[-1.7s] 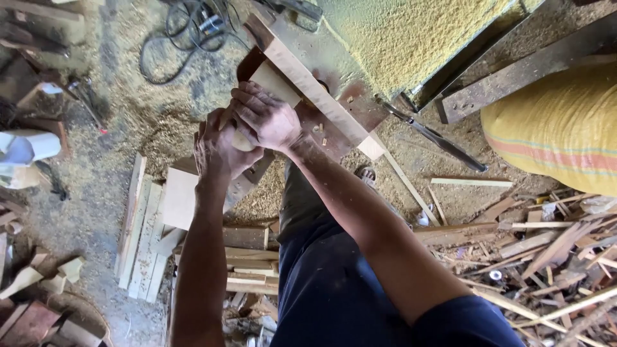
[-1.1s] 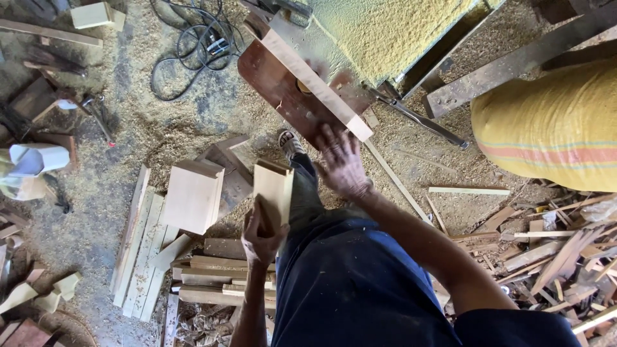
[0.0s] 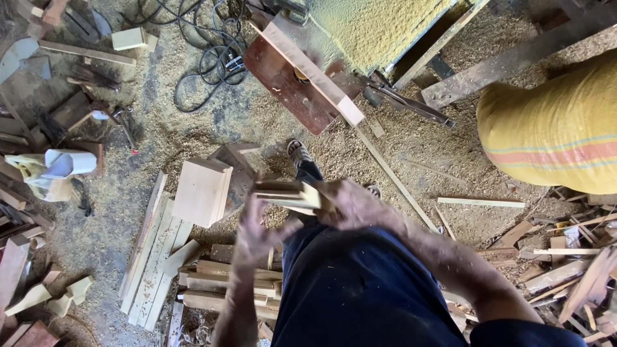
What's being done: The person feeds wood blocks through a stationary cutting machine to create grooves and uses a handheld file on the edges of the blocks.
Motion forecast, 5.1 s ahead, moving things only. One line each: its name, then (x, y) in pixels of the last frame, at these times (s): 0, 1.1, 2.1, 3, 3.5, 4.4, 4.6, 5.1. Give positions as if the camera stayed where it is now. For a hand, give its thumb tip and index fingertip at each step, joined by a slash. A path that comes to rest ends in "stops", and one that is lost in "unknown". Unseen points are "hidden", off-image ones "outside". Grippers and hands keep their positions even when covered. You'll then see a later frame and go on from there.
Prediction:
narrow grooved wood block: (287, 198) (306, 124) (301, 107) (294, 103) (292, 101) (287, 98) (286, 96) (284, 93)
left hand: (302, 219)/(264, 173) (301, 154)/(272, 122) (293, 141)/(281, 129) (288, 135)/(276, 122) (287, 134)/(273, 116) (282, 131)/(271, 108) (281, 131)/(269, 107) (283, 125)/(268, 102)
right hand: (316, 216)/(309, 192) (299, 139)/(294, 126) (275, 112)/(284, 114) (271, 107)/(281, 110) (269, 105)/(278, 108) (267, 100)/(276, 107) stops

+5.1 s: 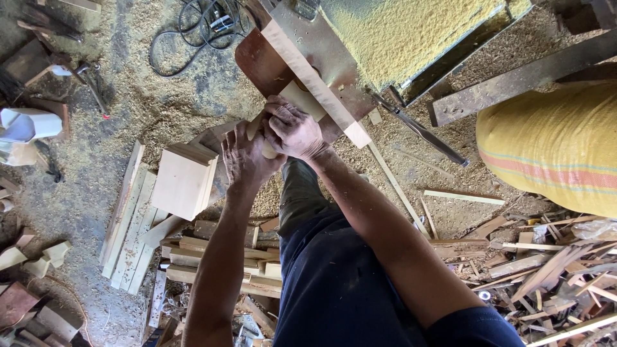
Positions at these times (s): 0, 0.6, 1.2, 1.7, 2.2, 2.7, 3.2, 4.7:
narrow grooved wood block: (286, 114) (285, 111) (281, 107) (280, 104) (279, 101) (277, 100) (275, 97) (269, 89)
left hand: (281, 147)/(267, 122) (277, 146)/(265, 116) (279, 141)/(264, 113) (276, 140)/(262, 111) (275, 138)/(261, 108) (275, 137)/(260, 106) (271, 134)/(257, 102) (265, 126)/(250, 94)
right hand: (262, 122)/(274, 129) (261, 119)/(272, 125) (258, 115)/(269, 122) (256, 114)/(267, 119) (255, 112)/(266, 117) (254, 111)/(264, 115) (252, 107)/(262, 113) (245, 100)/(254, 104)

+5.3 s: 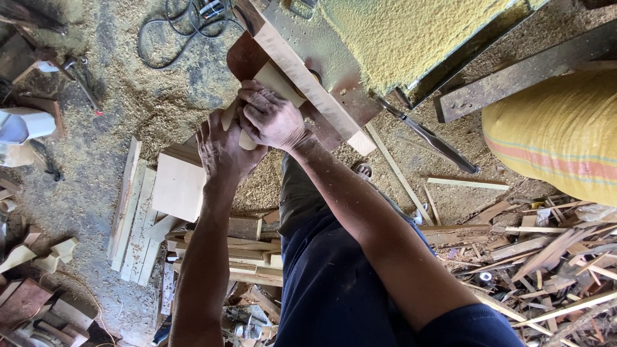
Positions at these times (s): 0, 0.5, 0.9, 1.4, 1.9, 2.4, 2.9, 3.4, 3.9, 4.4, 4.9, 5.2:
narrow grooved wood block: (263, 99) (259, 96) (252, 92) (195, 181) (264, 327) outside outside outside (362, 344) (369, 325) (338, 250) (325, 202)
left hand: (260, 137)/(244, 102) (259, 132)/(242, 100) (252, 131)/(234, 99) (207, 215)/(196, 195) (281, 342)/(255, 296) outside outside outside outside (360, 323)/outside (337, 270)/(321, 256) (311, 214)/(307, 195)
right hand: (238, 113)/(249, 115) (235, 111)/(245, 112) (227, 107)/(238, 108) (190, 235)/(197, 229) outside/(239, 336) outside outside outside/(386, 316) outside/(397, 322) (412, 345)/(409, 306) (365, 286)/(362, 281) (331, 243)/(321, 232)

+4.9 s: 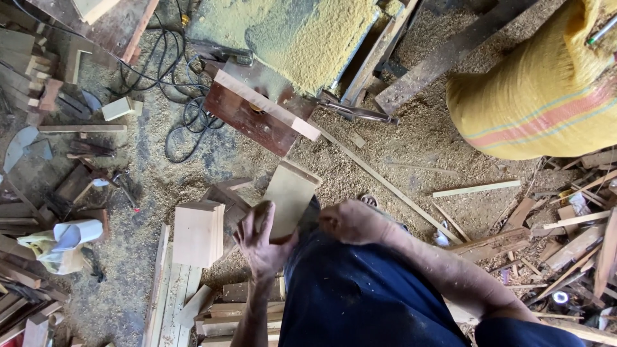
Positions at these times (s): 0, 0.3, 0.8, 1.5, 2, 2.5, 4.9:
narrow grooved wood block: (289, 198) (277, 170) (273, 147) (258, 137) (250, 133) (240, 127) outside
left hand: (297, 222)/(272, 200) (278, 195)/(267, 175) (276, 177)/(263, 161) (261, 157)/(247, 148) (254, 152)/(241, 143) (245, 145)/(231, 136) (85, 4)/outside
right hand: (319, 224)/(319, 224) (281, 193)/(270, 184) (259, 157)/(246, 147) (236, 146)/(230, 137) (229, 141)/(222, 131) (218, 134)/(212, 123) (271, 209)/(270, 208)

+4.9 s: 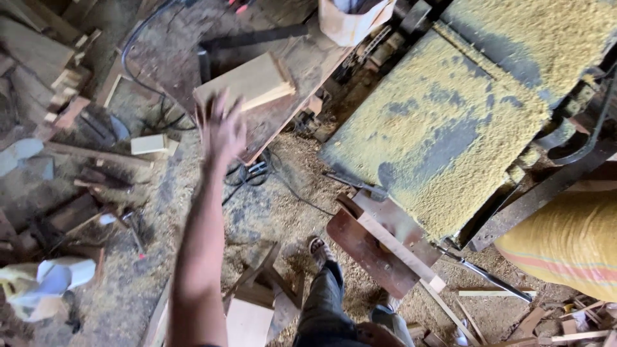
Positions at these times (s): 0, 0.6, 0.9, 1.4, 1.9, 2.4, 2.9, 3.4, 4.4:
wide pale wood block: (250, 324) (250, 324) (244, 332) (246, 333) (253, 333) outside outside (400, 346) (411, 315)
left hand: (246, 123)/(243, 102) (270, 339)/(237, 315) (272, 334)/(237, 313) (276, 337)/(233, 319) (291, 340)/(249, 314) outside outside outside outside/(412, 331)
right hand: (358, 337)/(353, 332) (397, 320)/(391, 314) (402, 291)/(400, 290) (401, 291)/(400, 290) outside/(367, 331) outside outside outside outside/(415, 341)

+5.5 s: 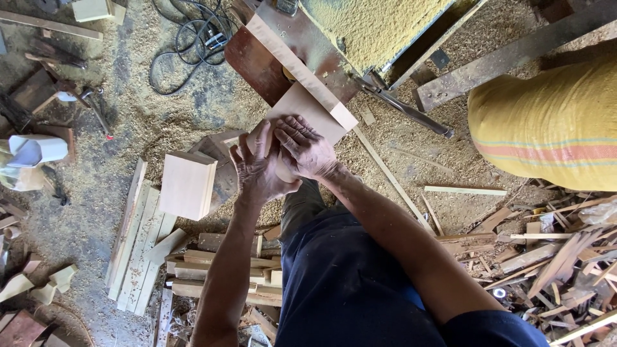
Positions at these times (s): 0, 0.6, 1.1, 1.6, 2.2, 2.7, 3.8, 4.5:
wide pale wood block: (302, 130) (297, 125) (293, 123) (288, 121) (287, 118) (280, 114) (275, 108) (272, 102)
left hand: (294, 177)/(278, 134) (290, 174)/(274, 129) (288, 172)/(272, 127) (287, 170)/(269, 123) (285, 168)/(268, 121) (284, 167)/(266, 120) (277, 160)/(260, 111) (274, 156)/(256, 109)
right hand: (281, 147)/(273, 131) (277, 143)/(269, 125) (275, 140)/(267, 123) (272, 137)/(265, 121) (270, 133)/(262, 118) (267, 133)/(258, 117) (261, 126)/(252, 111) (257, 121)/(247, 106)

